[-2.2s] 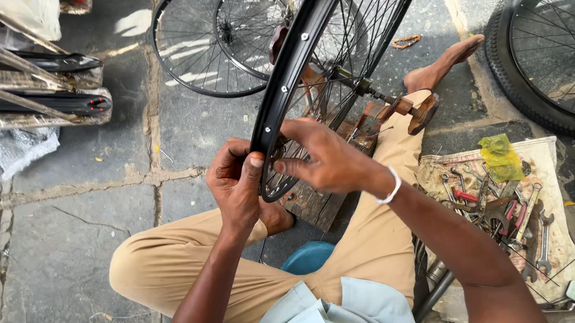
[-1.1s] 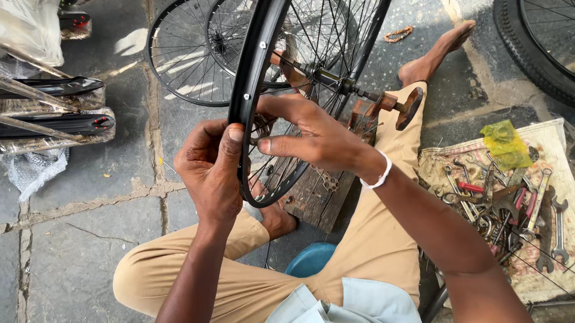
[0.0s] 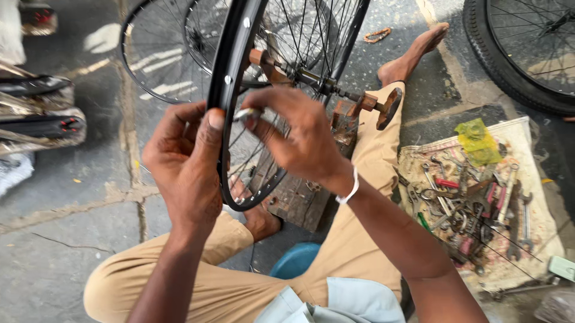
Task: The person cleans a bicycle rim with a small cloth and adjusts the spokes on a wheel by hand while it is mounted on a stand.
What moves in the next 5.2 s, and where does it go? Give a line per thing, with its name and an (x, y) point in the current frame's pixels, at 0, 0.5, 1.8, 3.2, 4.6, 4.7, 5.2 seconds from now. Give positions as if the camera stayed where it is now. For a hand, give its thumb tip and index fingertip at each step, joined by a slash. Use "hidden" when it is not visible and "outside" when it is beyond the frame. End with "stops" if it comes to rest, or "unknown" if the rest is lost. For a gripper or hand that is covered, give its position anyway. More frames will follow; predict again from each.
black spoked bicycle wheel: (286, 79) (272, 113) (265, 132) (247, 125) (279, 80) stops
small round metal spoke wrench: (247, 115) (325, 165) hidden hidden (239, 153) stops
left hand: (215, 117)/(215, 110) (199, 175)/(226, 172) (251, 209)/(247, 199) (233, 175)/(212, 163) (218, 161)/(219, 154) (218, 163)/(218, 156) (220, 162)/(222, 151)
right hand: (244, 119)/(241, 110) (322, 167)/(322, 176) (292, 173)/(312, 190) (293, 175)/(314, 191) (240, 176)/(225, 143) (238, 176)/(223, 143) (233, 163)/(232, 139)

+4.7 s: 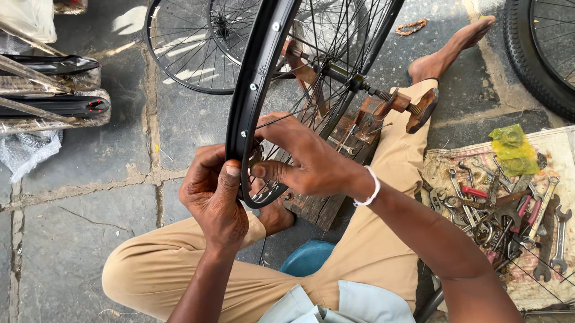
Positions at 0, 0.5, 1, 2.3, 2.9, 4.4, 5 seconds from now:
black spoked bicycle wheel: (307, 75) (308, 78) (309, 78) (286, 139) (284, 142) (270, 136) (269, 141)
small round metal spoke wrench: (257, 153) (259, 149) (260, 137) hidden hidden hidden hidden
left hand: (234, 163)/(234, 153) (236, 162)/(238, 149) (240, 137)/(246, 131) (257, 203)/(258, 202) (262, 205)/(263, 210) (248, 205)/(232, 195) (256, 200)/(244, 192)
right hand: (253, 177)/(241, 140) (250, 161)/(250, 138) (254, 150)/(262, 125) (311, 173)/(334, 191) stops

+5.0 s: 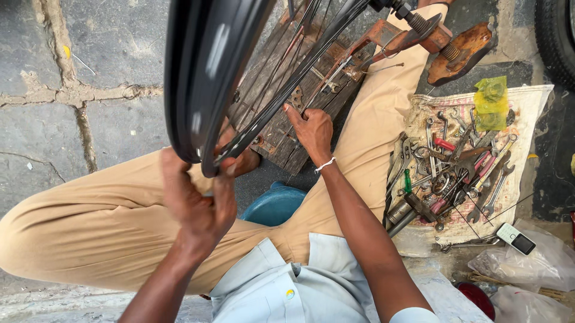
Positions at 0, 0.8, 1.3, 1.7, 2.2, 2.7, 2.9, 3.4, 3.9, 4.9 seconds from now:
black spoked bicycle wheel: (247, 65) (250, 60) (249, 59) (253, 68) (256, 67) (256, 66) (257, 64) (257, 56) (246, 67) (306, 22)
left hand: (228, 157)/(208, 145) (167, 190)/(142, 159) (240, 152)/(179, 98) (252, 167)/(234, 147) (247, 161)/(234, 147) (244, 161)/(235, 145) (243, 160)/(234, 147) (200, 151)/(107, 48) (232, 161)/(216, 146) (267, 85)/(262, 81)
right hand: (284, 107)/(309, 132) (285, 109)/(311, 132) (288, 108)/(311, 130) (285, 106)/(310, 130) (285, 107)/(308, 131) (286, 107)/(308, 131) (286, 108)/(309, 131) (287, 108)/(312, 130) (284, 109)/(308, 132) (263, 155)/(271, 141)

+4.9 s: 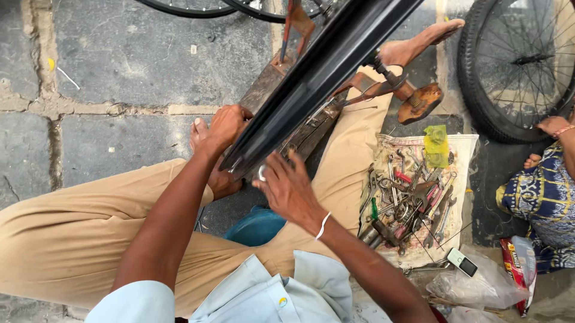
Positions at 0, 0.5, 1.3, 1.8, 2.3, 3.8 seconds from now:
black spoked bicycle wheel: (310, 79) (317, 82) (317, 82) (288, 85) (289, 83) (259, 92)
small round metal spoke wrench: (263, 172) (285, 170) (284, 167) (240, 176) (243, 170) (237, 177)
left hand: (254, 121)/(249, 118) (260, 116)/(245, 115) (255, 116)/(245, 118) (244, 111)/(235, 119) (237, 117)/(229, 122) (241, 117)/(234, 118)
right hand: (255, 183)/(263, 171) (284, 175)/(282, 172) (280, 170)/(282, 169) (229, 171)/(243, 175) (235, 161)/(246, 166) (232, 167)/(242, 173)

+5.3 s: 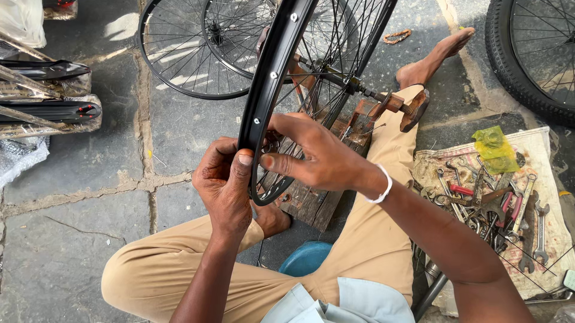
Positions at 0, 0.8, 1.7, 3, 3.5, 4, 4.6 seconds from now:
black spoked bicycle wheel: (313, 79) (308, 82) (316, 84) (295, 101) (257, 112) (243, 100) (243, 100)
small round metal spoke wrench: (270, 144) (266, 153) (270, 136) (286, 99) (336, 181) (332, 186) hidden
left hand: (247, 153)/(250, 150) (247, 154)/(247, 142) (246, 142)/(247, 138) (252, 124)/(236, 91) (221, 133)/(228, 138) (286, 159)/(283, 156) (289, 157)/(282, 156)
right hand: (260, 166)/(261, 142) (257, 145)/(263, 138) (273, 158)/(262, 124) (282, 120)/(285, 118) (335, 183)/(334, 185) (330, 187)/(331, 189) (331, 190)/(330, 188)

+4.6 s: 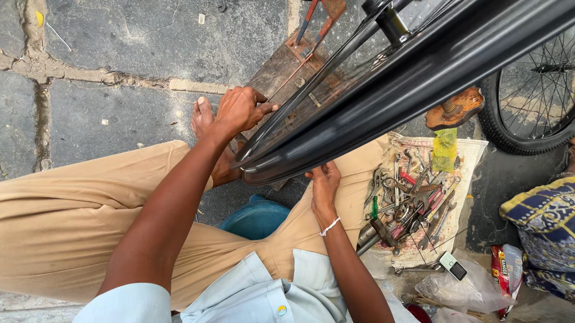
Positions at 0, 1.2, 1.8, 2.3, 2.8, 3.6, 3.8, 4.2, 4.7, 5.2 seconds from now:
black spoked bicycle wheel: (386, 81) (348, 83) (306, 87) (313, 89) (307, 90) (426, 120) (315, 94) (311, 94) (542, 131) hidden
small round metal spoke wrench: hidden (291, 137) (286, 128) (287, 127) (285, 127) (285, 126) (285, 127) (288, 125) (304, 151) (366, 142)
left hand: (278, 109)/(266, 103) (209, 75)/(215, 72) (249, 177)/(245, 171) (254, 169)/(249, 163) (253, 170)/(247, 172) (268, 163)/(237, 127) (248, 174)/(232, 157) (250, 168)/(235, 152) (260, 173)/(258, 160) (323, 156)/(313, 129)
right hand: (312, 159)/(311, 155) (286, 134)/(287, 125) (284, 135)/(286, 127) (284, 135)/(286, 127) (283, 136)/(285, 128) (282, 135)/(285, 127) (283, 134)/(285, 126) (285, 134)/(287, 126) (279, 167)/(299, 157) (337, 149)/(384, 129)

